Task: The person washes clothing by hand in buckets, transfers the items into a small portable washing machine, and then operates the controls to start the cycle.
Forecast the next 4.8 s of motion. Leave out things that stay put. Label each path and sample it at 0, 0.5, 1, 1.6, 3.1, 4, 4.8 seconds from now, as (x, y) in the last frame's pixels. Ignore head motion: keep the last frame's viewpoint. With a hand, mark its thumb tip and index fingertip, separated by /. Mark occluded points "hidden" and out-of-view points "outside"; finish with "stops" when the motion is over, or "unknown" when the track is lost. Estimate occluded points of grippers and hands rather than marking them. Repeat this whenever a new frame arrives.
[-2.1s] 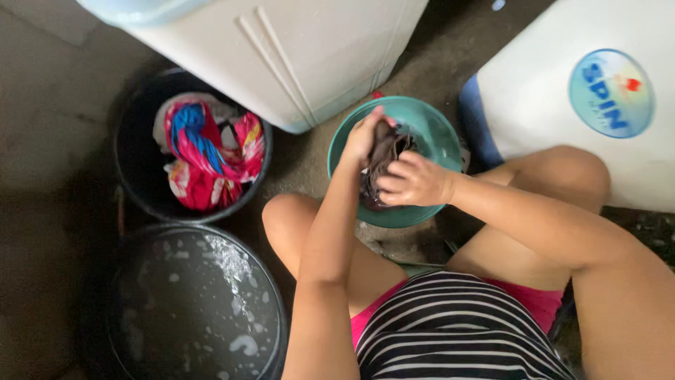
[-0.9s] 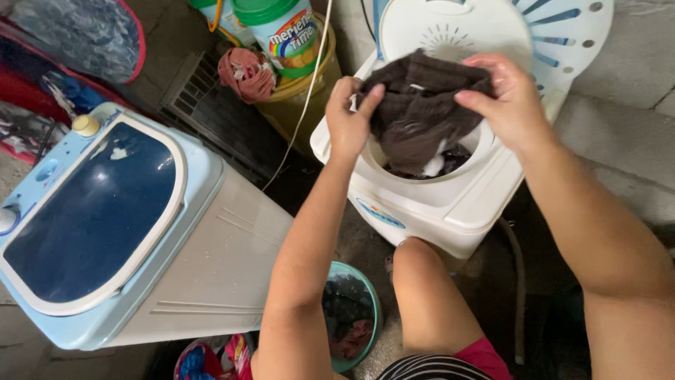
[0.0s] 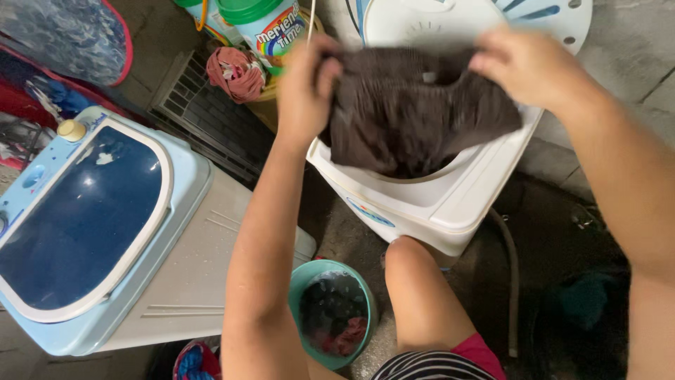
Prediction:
dark brown shorts: (417, 111) (426, 103) (410, 77) (407, 148) hidden hidden hidden
olive green shorts: (332, 309) (332, 309) (332, 309) (332, 309) (332, 309) (330, 308) (279, 310)
left hand: (334, 65)/(330, 49) (347, 105)/(349, 94) (343, 41)/(339, 30) (380, 177)/(389, 175) (309, 355)/(294, 336) (301, 349)/(286, 328) (299, 317)/(281, 299)
right hand: (499, 38)/(502, 7) (483, 36)/(478, 25) (468, 24)/(471, 12) (446, 170)/(433, 168) (339, 296)/(334, 288) (338, 311)/(338, 295) (310, 267)/(313, 269)

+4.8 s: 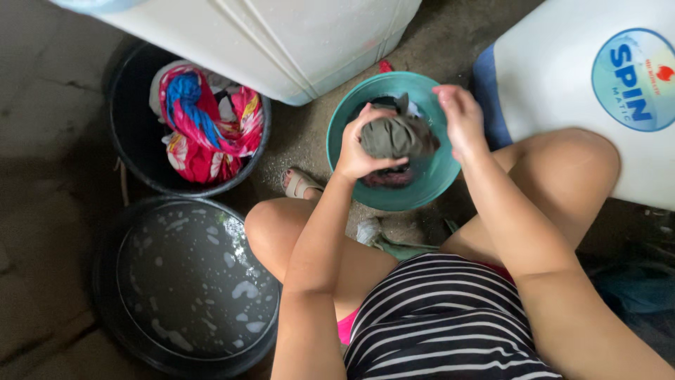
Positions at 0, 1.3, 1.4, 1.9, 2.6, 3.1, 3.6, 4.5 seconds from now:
olive green shorts: (397, 137) (392, 156) (384, 151) (399, 146) (396, 180) (387, 162) (516, 85) outside
left hand: (405, 157)/(391, 117) (386, 186)/(371, 136) (361, 169)/(348, 128) (370, 110)/(393, 113) (421, 154)/(421, 149) (396, 139)/(391, 132) (388, 57)/(422, 51) unknown
right hand: (442, 96)/(431, 96) (415, 134)/(396, 132) (432, 125)/(413, 122) (418, 176)/(431, 164) (384, 230)/(390, 225) (390, 214)/(391, 208) (598, 118)/(667, 24) outside

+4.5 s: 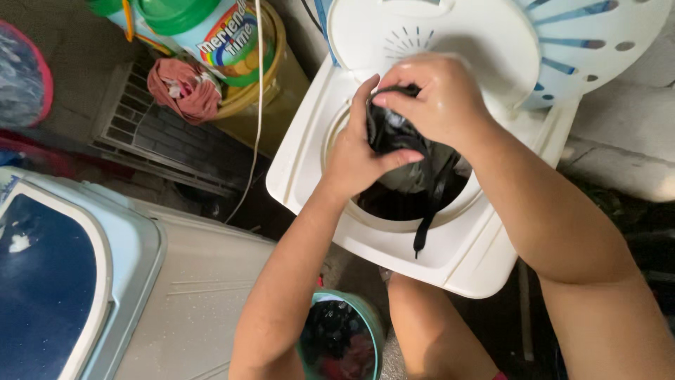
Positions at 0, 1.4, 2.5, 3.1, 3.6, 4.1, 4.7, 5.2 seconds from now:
olive green shorts: (406, 148) (395, 94) (415, 180) (426, 174) (438, 178) (330, 191) hidden hidden
blue, black and white shorts: (332, 320) (332, 320) (332, 320) (332, 320) (332, 320) (332, 320) (330, 318) (324, 334)
left hand: (418, 157)/(370, 70) (291, 21)/outside (373, 161)/(376, 153) (373, 146)/(380, 129) (378, 156)/(373, 135) (295, 248)/(278, 240) outside outside/(280, 377)
right hand: (383, 106)/(387, 94) outside (415, 195)/(384, 154) (409, 231)/(394, 213) (464, 204)/(450, 182) (340, 233)/(310, 218) (349, 336)/(337, 314) (333, 338)/(324, 329)

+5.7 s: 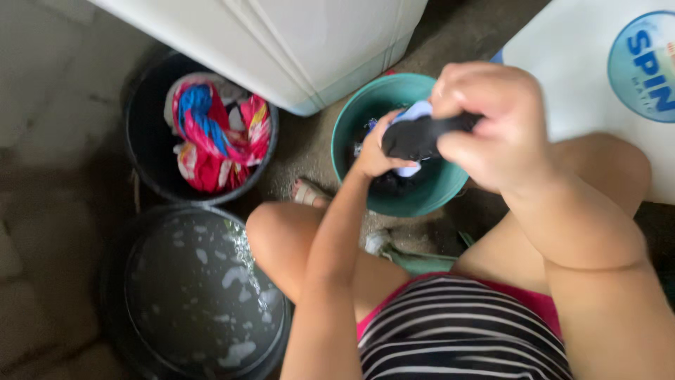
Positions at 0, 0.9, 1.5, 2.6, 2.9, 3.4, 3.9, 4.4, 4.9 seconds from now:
blue, black and white shorts: (417, 135) (411, 170) (377, 153) (395, 143) (392, 183) (395, 188) (582, 41) outside outside
left hand: (409, 172)/(402, 113) (411, 174)/(421, 176) (342, 127)/(346, 109) (347, 122)/(382, 119) (393, 132)/(406, 133) (395, 144)/(398, 147) outside outside outside
right hand: (450, 138)/(450, 124) (425, 139)/(393, 147) (424, 144)/(387, 149) (412, 155)/(410, 127) (414, 231)/(392, 214) (414, 223)/(395, 217) (660, 86)/outside unknown

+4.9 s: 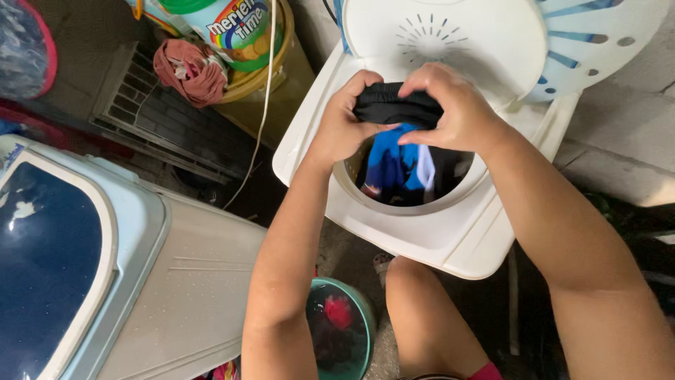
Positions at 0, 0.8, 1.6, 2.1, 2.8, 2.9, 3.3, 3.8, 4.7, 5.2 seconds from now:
blue, black and white shorts: (401, 132) (386, 136) (421, 152) (409, 140) (391, 182) stops
bright pink garment: (337, 311) (337, 311) (337, 311) (337, 311) (337, 311) (337, 311) (340, 310) (342, 318) (293, 331) (308, 335)
left hand: (400, 130)/(390, 88) (302, 88)/(273, 70) (361, 123)/(357, 95) (361, 159)/(367, 141) (301, 298)/(293, 278) (302, 320)/(291, 303) (312, 375)/(295, 351) outside/(290, 361) (262, 348)/(264, 336) (277, 343)/(277, 325)
right hand: (404, 133)/(406, 103) (475, 83)/(485, 71) (451, 85)/(454, 66) (453, 143)/(445, 129) (353, 307)/(324, 283) (331, 333)/(302, 313) (338, 311)/(337, 295) (362, 329)/(361, 322) (316, 310)/(315, 302) (318, 299)/(302, 311)

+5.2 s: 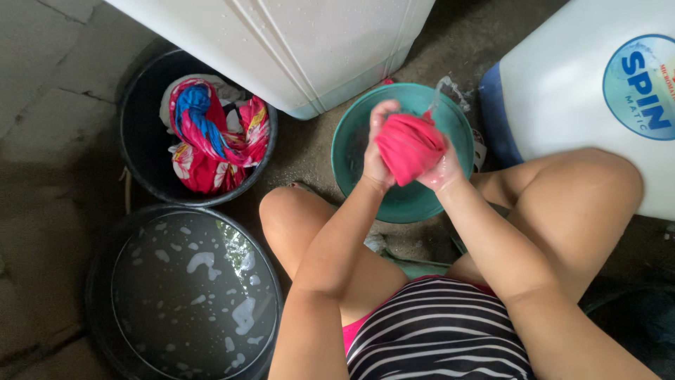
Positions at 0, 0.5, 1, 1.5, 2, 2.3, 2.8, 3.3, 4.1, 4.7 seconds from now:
bright pink garment: (409, 148) (407, 135) (408, 153) (407, 185) (435, 134) (491, 124) hidden hidden outside outside
left hand: (391, 130)/(394, 111) (375, 126)/(380, 112) (408, 122)/(422, 128) (411, 162)/(409, 167) (357, 94)/(385, 97) (424, 73)/(416, 73) outside unknown
right hand: (431, 121)/(405, 119) (440, 112)/(438, 108) (409, 191)/(413, 184) (393, 220)/(391, 216) (478, 162)/(495, 123) (540, 140)/(553, 123) unknown

